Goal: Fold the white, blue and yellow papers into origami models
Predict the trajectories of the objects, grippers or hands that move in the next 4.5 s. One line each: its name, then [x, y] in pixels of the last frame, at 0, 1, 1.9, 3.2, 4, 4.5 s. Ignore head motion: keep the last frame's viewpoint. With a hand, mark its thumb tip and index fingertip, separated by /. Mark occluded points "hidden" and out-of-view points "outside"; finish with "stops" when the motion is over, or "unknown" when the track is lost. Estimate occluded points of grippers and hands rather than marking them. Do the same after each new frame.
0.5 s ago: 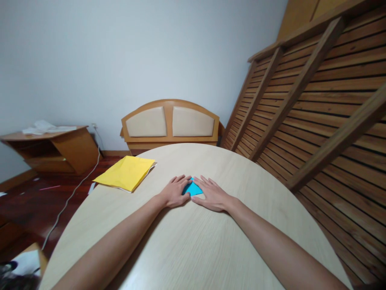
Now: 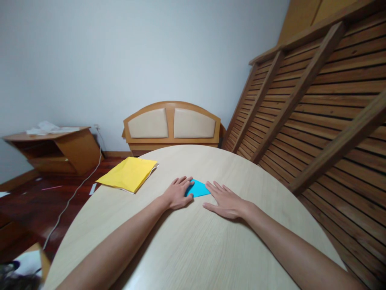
blue origami paper: [198, 189] [205, 181] [199, 187] stops
right hand: [202, 205]/[206, 184] [199, 195]/[204, 177] [203, 194]/[197, 184] [204, 193]/[200, 189] [203, 192]/[200, 189] [202, 189]/[201, 190]

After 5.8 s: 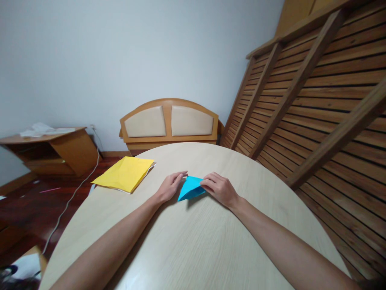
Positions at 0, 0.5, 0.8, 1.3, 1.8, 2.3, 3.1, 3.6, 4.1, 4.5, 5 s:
blue origami paper: [192, 187] [195, 190] [198, 193] [200, 193] [200, 195] [200, 201] [198, 196] [194, 176] [197, 176] [196, 182] [199, 193]
left hand: [183, 174]/[188, 173] [187, 179]/[192, 176] [189, 180]/[193, 181] [191, 180]/[190, 187] [195, 186]/[196, 188] [198, 189]/[200, 190] [193, 182]/[194, 184] [185, 170]/[183, 172] [187, 172]/[183, 175] [190, 179]/[189, 179] [195, 188]/[195, 185]
right hand: [202, 185]/[200, 188] [203, 182]/[201, 184] [204, 180]/[202, 182] [206, 179]/[203, 180] [204, 182]/[201, 182] [201, 188]/[197, 188] [204, 177]/[203, 179] [202, 185]/[204, 169] [203, 179]/[204, 176] [201, 182]/[200, 180] [199, 190]/[199, 184]

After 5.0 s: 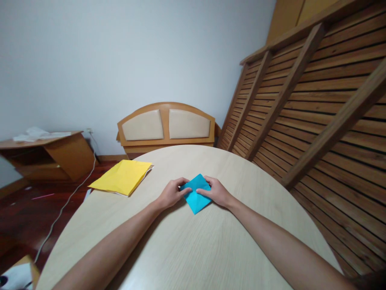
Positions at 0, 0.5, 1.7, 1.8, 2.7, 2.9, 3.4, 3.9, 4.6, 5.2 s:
left hand: [192, 188]/[192, 186] [193, 192]/[192, 192] [188, 178]/[186, 180] [190, 181]/[187, 179] [191, 183]/[191, 186] [187, 180]/[185, 184] [196, 194]/[196, 182] [187, 189]/[189, 180] [190, 203]/[194, 185] [190, 203]/[194, 187]
right hand: [196, 190]/[196, 185] [194, 189]/[198, 190] [198, 177]/[201, 180] [199, 175]/[202, 180] [194, 182]/[194, 183] [197, 179]/[198, 182] [202, 177]/[201, 178] [197, 190]/[191, 184] [200, 199]/[192, 189] [199, 202]/[193, 191]

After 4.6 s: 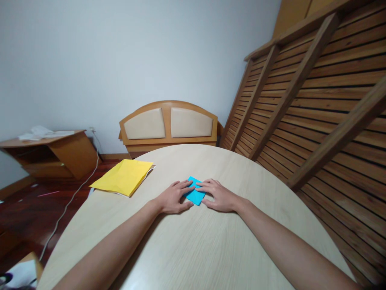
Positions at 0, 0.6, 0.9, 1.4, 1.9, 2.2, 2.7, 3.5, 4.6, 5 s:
left hand: [192, 206]/[196, 187] [192, 205]/[196, 189] [192, 201]/[196, 189] [190, 200]/[194, 185] [192, 197]/[192, 183] [193, 201]/[196, 187] [192, 204]/[195, 188] [196, 195]/[195, 194] [188, 188]/[190, 179] [189, 190]/[195, 184]
right hand: [203, 202]/[194, 191] [201, 205]/[195, 193] [201, 205]/[196, 195] [201, 203]/[194, 194] [199, 204]/[193, 185] [201, 201]/[195, 185] [203, 203]/[196, 194] [198, 194]/[199, 197] [202, 186]/[200, 180] [201, 187]/[198, 188]

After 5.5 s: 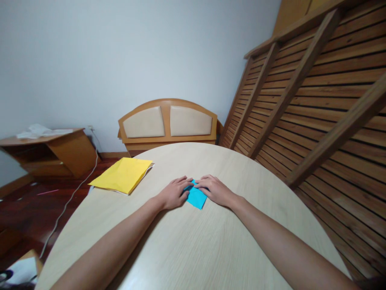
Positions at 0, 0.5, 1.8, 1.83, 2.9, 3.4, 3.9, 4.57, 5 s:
left hand: [188, 193]/[195, 184] [191, 194]/[195, 182] [189, 198]/[194, 184] [189, 198]/[194, 184] [192, 191]/[193, 188] [191, 194]/[188, 177] [192, 194]/[187, 184] stops
right hand: [199, 189]/[192, 187] [192, 194]/[189, 184] [192, 196]/[198, 177] [192, 197]/[198, 177] [196, 190]/[202, 176] [196, 191]/[200, 178] [196, 191]/[199, 180] [197, 192]/[200, 172] [199, 189]/[200, 178]

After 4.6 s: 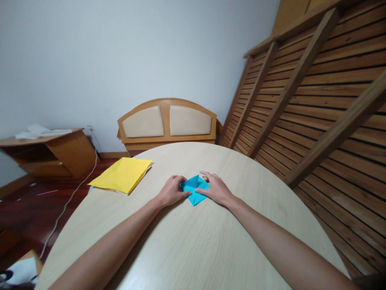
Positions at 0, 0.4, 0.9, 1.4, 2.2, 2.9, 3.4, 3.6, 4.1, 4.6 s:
blue origami paper: [195, 189] [194, 188] [192, 181] [191, 180] [192, 188] [193, 182] [192, 184] [190, 185] [193, 186] [191, 188]
left hand: [191, 193]/[187, 184] [188, 188]/[188, 184] [184, 177]/[184, 176] [181, 179]/[184, 178] [185, 193]/[187, 192] [185, 184]/[187, 177] [185, 186]/[190, 182] [186, 188]/[190, 185] [186, 191]/[192, 180] [188, 196]/[192, 183]
right hand: [196, 191]/[199, 172] [199, 188]/[199, 177] [200, 181]/[201, 170] [203, 176]/[202, 174] [201, 193]/[196, 190] [201, 183]/[197, 178] [201, 185]/[196, 184] [193, 192]/[189, 185] [188, 207]/[184, 187] [191, 199]/[188, 183]

